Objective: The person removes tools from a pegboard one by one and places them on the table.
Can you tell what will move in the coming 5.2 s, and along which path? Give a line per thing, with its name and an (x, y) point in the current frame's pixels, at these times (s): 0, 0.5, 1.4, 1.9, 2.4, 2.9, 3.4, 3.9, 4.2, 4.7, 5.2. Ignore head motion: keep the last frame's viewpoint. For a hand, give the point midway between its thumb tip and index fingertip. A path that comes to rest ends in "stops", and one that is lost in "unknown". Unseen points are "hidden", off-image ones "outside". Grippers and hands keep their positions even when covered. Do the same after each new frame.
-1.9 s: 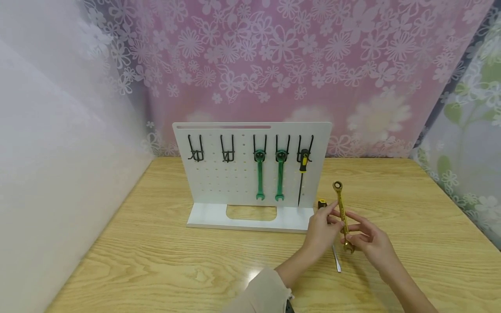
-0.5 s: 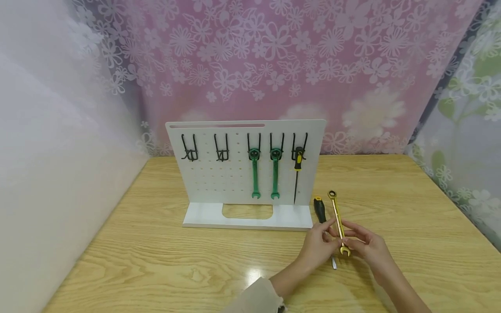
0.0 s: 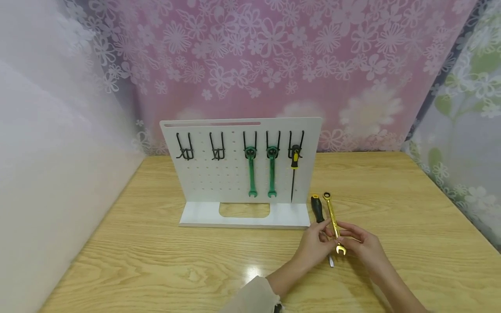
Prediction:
right hand: (343, 228) (343, 229) (342, 230) (342, 229) (342, 234) (342, 236) stops

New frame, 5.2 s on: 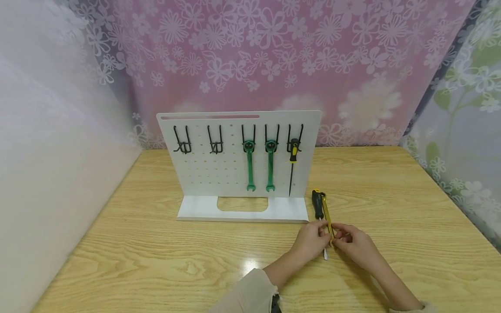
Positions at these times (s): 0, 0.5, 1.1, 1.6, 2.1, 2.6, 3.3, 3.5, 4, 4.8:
green combination wrench: (250, 166) (250, 166) (250, 166) (250, 166) (250, 166) (250, 166) (252, 172) (253, 174) (255, 177) (262, 186)
left hand: (334, 227) (334, 228) (333, 226) (337, 217) (284, 184) (251, 167) (256, 169) (258, 171) (258, 173) (265, 183)
right hand: (337, 232) (336, 232) (337, 230) (343, 219) (319, 202) (274, 188) (261, 194) (261, 201) (263, 206) (270, 217)

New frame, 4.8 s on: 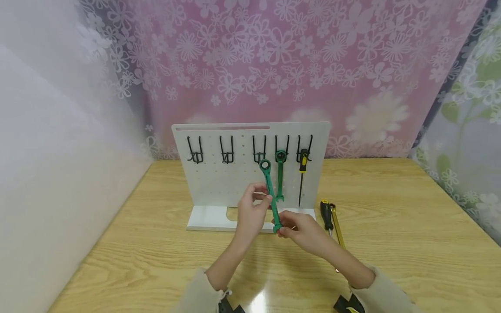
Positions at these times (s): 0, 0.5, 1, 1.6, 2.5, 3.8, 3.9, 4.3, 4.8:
green combination wrench: (272, 195) (278, 196) (306, 196) (336, 202) (350, 215) (349, 228) stops
left hand: (275, 191) (283, 192) (310, 191) (340, 197) (355, 223) (356, 236) (355, 237) stops
right hand: (280, 226) (285, 229) (313, 220) (344, 224) (359, 228) (360, 240) (360, 240) (360, 240) (359, 244)

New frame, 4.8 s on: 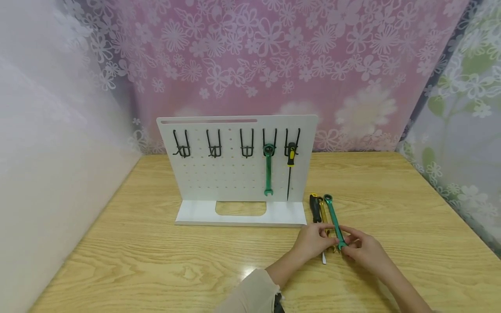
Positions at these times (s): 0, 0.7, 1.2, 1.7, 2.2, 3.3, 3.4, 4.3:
green combination wrench: (335, 222) (334, 222) (334, 223) (325, 221) stops
green combination wrench: (268, 170) (268, 170) (268, 170) (268, 170) (268, 170) (269, 174) (270, 175) (272, 183)
left hand: (342, 233) (341, 233) (342, 234) (334, 218) (300, 183) (274, 169) (274, 170) (276, 173)
right hand: (345, 236) (344, 240) (346, 236) (342, 225) (322, 202) (275, 190) (275, 193) (277, 203)

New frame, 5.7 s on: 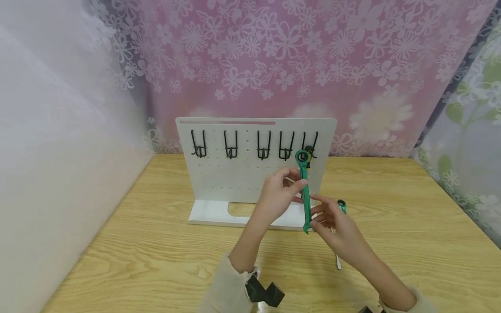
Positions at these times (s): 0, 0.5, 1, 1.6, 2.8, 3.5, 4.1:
green combination wrench: (305, 192) (320, 196) (340, 200) (358, 205) (360, 220) (363, 224) (363, 226)
left hand: (311, 180) (325, 181) (344, 191) (362, 210) (364, 223) (372, 231) (372, 233)
right hand: (314, 209) (327, 215) (347, 220) (365, 221) (370, 232) (374, 233) (374, 234)

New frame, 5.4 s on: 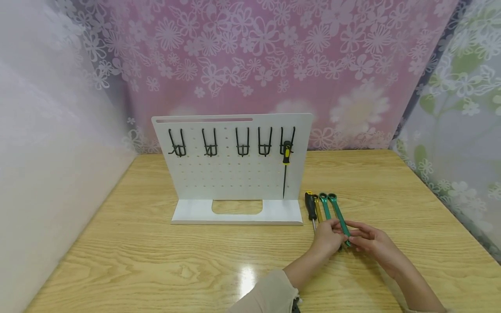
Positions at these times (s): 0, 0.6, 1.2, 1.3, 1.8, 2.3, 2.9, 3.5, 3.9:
left hand: (349, 227) (349, 231) (348, 231) (348, 231) (348, 232) (354, 226) (332, 196) (290, 171) (290, 173)
right hand: (351, 227) (352, 232) (350, 236) (350, 236) (349, 236) (355, 228) (342, 214) (308, 190) (291, 189)

